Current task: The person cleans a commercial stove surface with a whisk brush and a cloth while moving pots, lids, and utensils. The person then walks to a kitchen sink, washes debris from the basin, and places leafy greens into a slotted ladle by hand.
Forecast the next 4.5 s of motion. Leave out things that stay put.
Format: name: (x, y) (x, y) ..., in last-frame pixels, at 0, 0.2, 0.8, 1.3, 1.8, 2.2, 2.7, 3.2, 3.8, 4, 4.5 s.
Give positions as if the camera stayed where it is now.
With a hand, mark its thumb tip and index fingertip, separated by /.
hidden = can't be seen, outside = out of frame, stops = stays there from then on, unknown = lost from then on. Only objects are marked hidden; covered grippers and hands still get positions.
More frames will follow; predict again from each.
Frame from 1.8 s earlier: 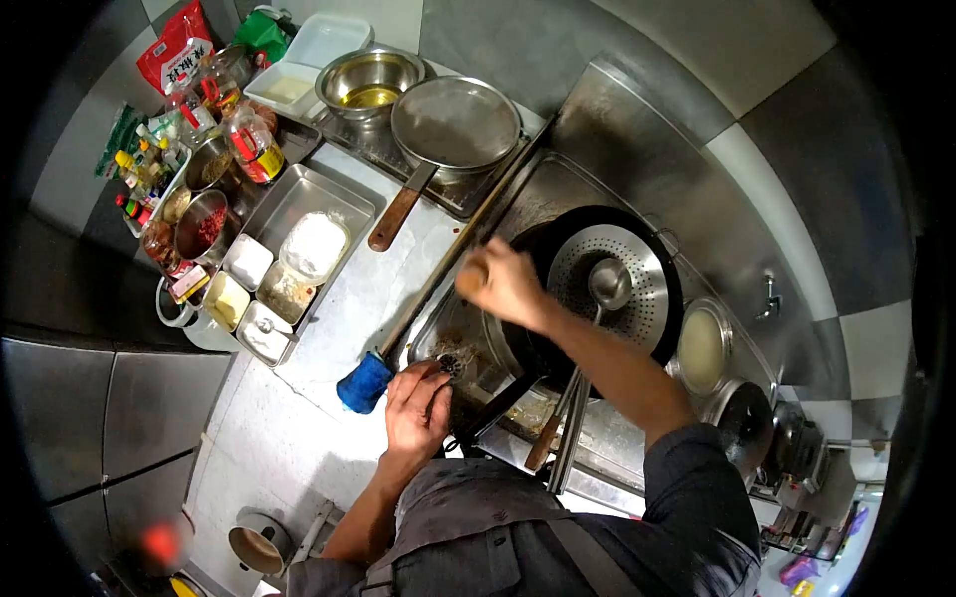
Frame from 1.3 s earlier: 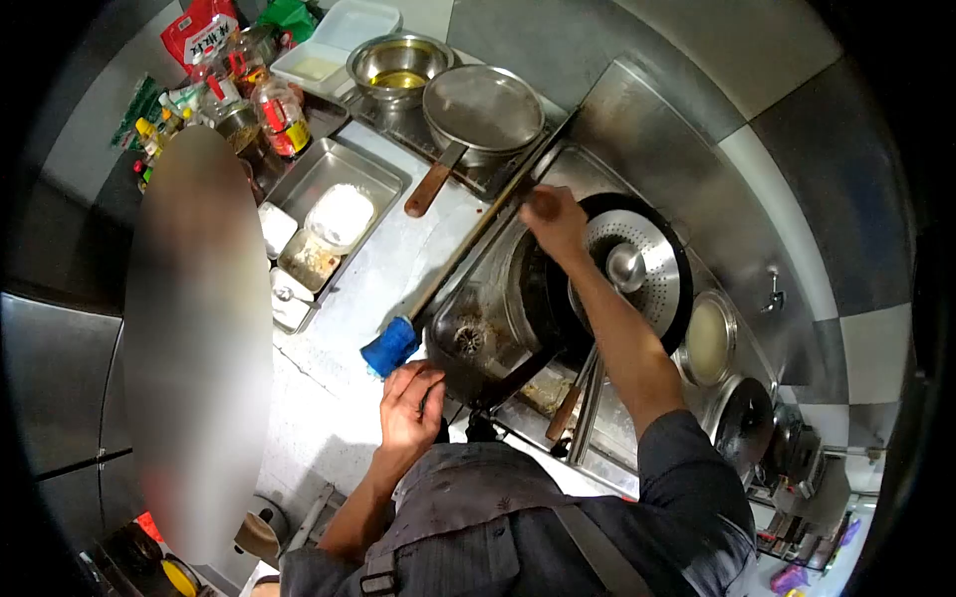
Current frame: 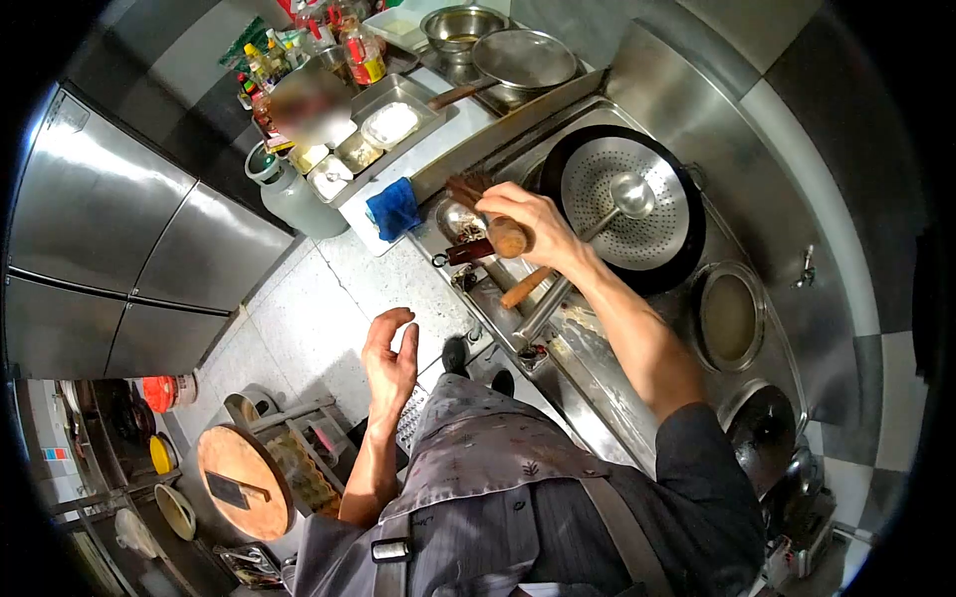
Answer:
bamboo whisk brush: (487, 212) (534, 230) (579, 323) (661, 380) (668, 374) (670, 368) (659, 362) (654, 365) (664, 368) (667, 373) (666, 378)
left hand: (413, 328)/(410, 317) (428, 321)/(436, 308) (573, 343)/(587, 343) (664, 404)/(654, 398) (674, 394)/(661, 394) (674, 386)/(663, 390) (662, 383)/(655, 383) (658, 384)/(651, 387) (668, 391)/(660, 392) (669, 393)/(660, 396) (665, 396)/(656, 399)
right hand: (494, 238)/(481, 207) (527, 272)/(530, 229) (661, 385)/(676, 363) (726, 359)/(719, 361) (736, 359)/(728, 357) (754, 349)/(742, 349) (768, 345)/(759, 345) (778, 337)/(766, 337) (785, 337)/(774, 336) (780, 338)/(767, 341) (777, 340)/(764, 335)

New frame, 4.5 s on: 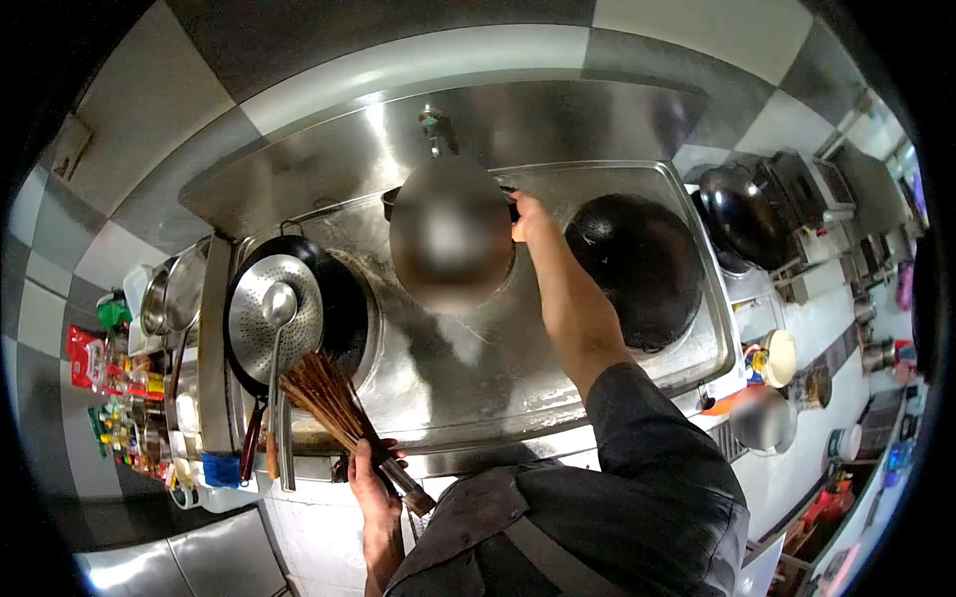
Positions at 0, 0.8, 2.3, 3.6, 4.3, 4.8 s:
bamboo whisk brush: (353, 427) (354, 432) (344, 443) (338, 451) (337, 442) (350, 431)
round steel basin: (451, 224) (454, 220) (453, 228) (420, 225) (478, 268) (516, 338)
left hand: (360, 442)/(377, 440) (362, 446)/(380, 444) (350, 454)/(372, 451) (345, 459)/(362, 457) (343, 449)/(362, 450) (356, 442)/(373, 444)
right hand: (510, 192)/(503, 204) (520, 194)/(511, 207) (512, 221)/(510, 229) (440, 191)/(457, 192) (538, 246)/(554, 231) (565, 322)/(579, 290)

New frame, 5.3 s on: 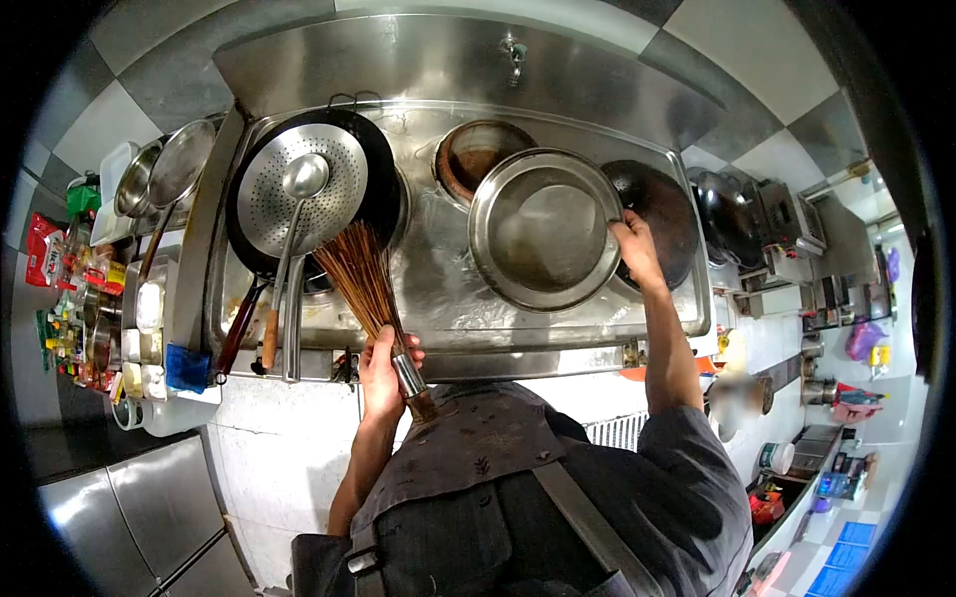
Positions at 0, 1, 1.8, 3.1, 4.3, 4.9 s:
bamboo whisk brush: (376, 313) (365, 297) (384, 327) (435, 356) (413, 388) (405, 393)
round steel basin: (545, 228) (522, 245) (478, 255) (494, 259) (496, 243) (455, 237)
left hand: (384, 327)/(403, 332) (375, 315)/(386, 321) (391, 340)/(409, 342) (451, 366)/(458, 365) (426, 396)/(433, 389) (421, 399)/(425, 389)
right hand: (612, 224)/(608, 215) (583, 273)/(576, 268) (555, 261)/(546, 254) (576, 255)/(574, 247) (544, 241)/(544, 212) (508, 265)/(500, 229)

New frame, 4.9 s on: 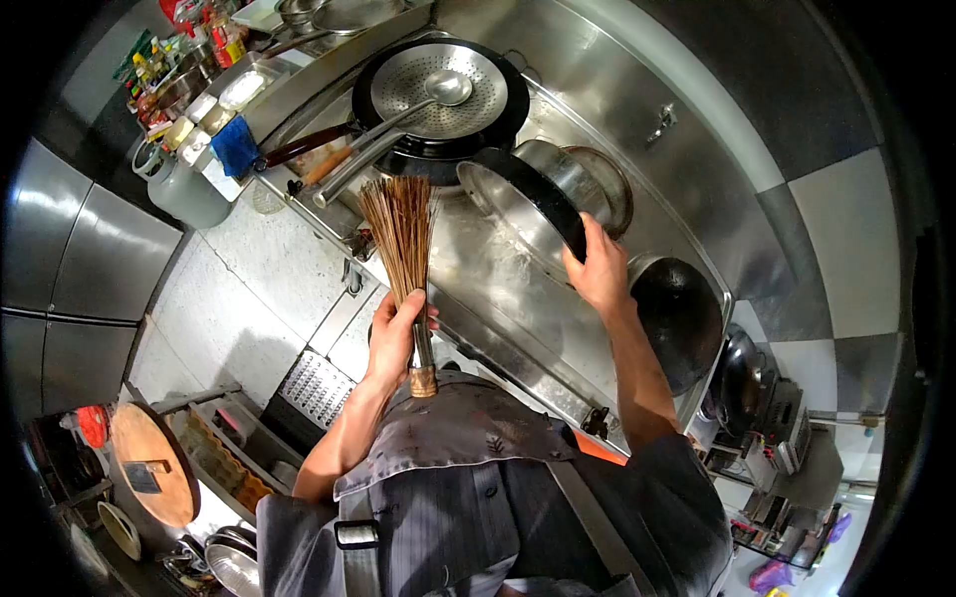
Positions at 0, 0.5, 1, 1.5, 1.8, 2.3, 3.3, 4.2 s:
bamboo whisk brush: (408, 281) (415, 274) (425, 274) (428, 274) (427, 276) (461, 261) (709, 439) (614, 394)
round steel basin: (535, 206) (545, 192) (540, 202) (578, 199) (616, 193) (593, 191) stops
left hand: (418, 293)/(424, 293) (424, 285)/(431, 288) (434, 289)/(436, 291) (440, 287)/(441, 294) (436, 294)/(437, 298) (469, 280)/(469, 290) (606, 393)/(594, 397) (528, 372)/(526, 362)
right hand: (566, 246)/(582, 212) (575, 243)/(586, 208) (564, 256)/(576, 218) (613, 237)/(632, 222) (655, 231)/(653, 232) (599, 246)/(613, 240) (702, 436)/(716, 437) (603, 403)/(618, 388)

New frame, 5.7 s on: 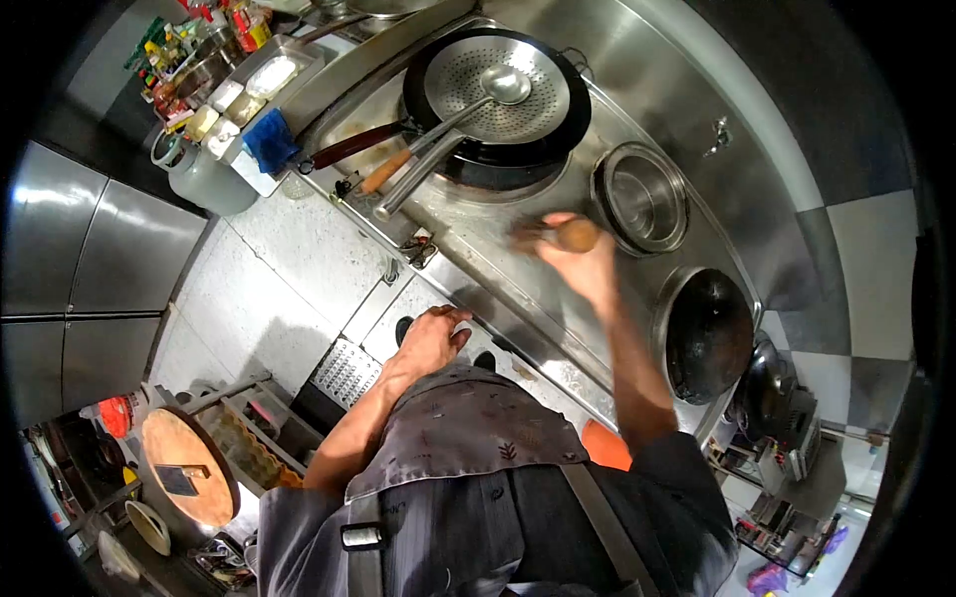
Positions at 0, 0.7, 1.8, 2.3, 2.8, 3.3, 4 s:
bamboo whisk brush: (550, 234) (478, 218) (520, 252) (475, 224) (491, 239) (574, 264) (409, 96)
steel ladle with wooden grip: (439, 130) (439, 130) (439, 130) (439, 130) (439, 130) (439, 130) (470, 140)
left hand: (466, 333)/(468, 318) (413, 302)/(415, 290) (471, 312)/(473, 286) (457, 316)/(450, 298) (447, 310)/(443, 289) (329, 162)/(318, 159) (381, 224)/(369, 227)
right hand: (542, 243)/(550, 223) (474, 220)/(485, 198) (519, 258)/(520, 239) (479, 229)/(479, 208) (491, 255)/(487, 227) (577, 281)/(587, 253) (416, 113)/(429, 84)

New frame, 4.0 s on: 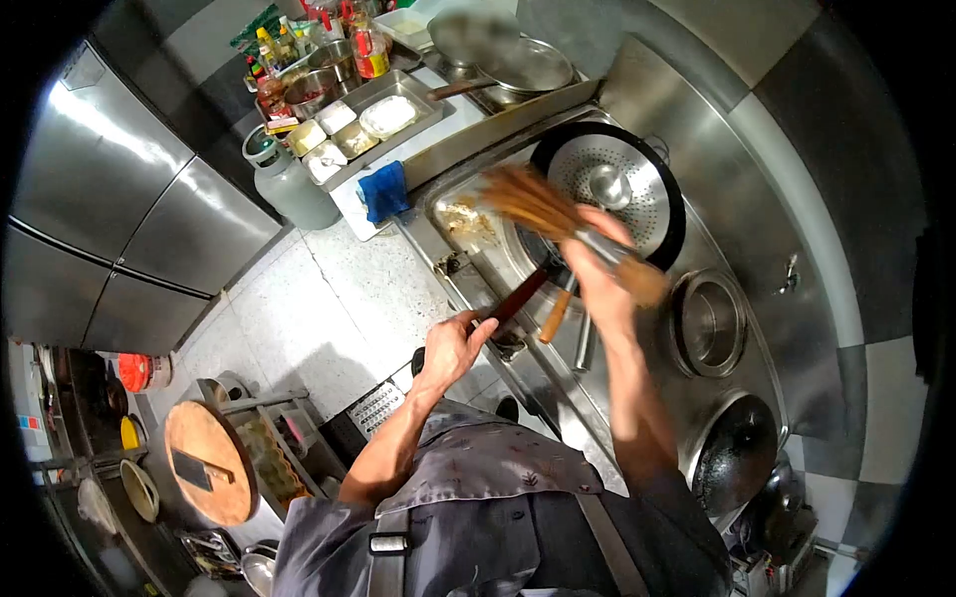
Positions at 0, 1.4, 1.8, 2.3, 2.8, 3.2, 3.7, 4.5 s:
bamboo whisk brush: (565, 227) (461, 209) (431, 204) (454, 209) (506, 199) (733, 304) (691, 260) (622, 215)
steel ladle with wooden grip: (583, 254) (587, 245) (587, 245) (587, 245) (587, 245) (587, 245) (589, 245) (551, 228)
left hand: (495, 325)/(478, 319) (403, 260)/(407, 225) (401, 277)/(406, 246) (419, 260)/(430, 240) (443, 247)/(455, 233) (438, 258)/(443, 239) (574, 319)/(562, 293) (549, 296)/(547, 294)
right hand: (569, 248)/(584, 219) (452, 218)/(459, 193) (432, 223)/(433, 195) (446, 231)/(450, 205) (486, 224)/(502, 188) (719, 315)/(746, 310) (671, 278)/(690, 261) (625, 240)/(625, 214)

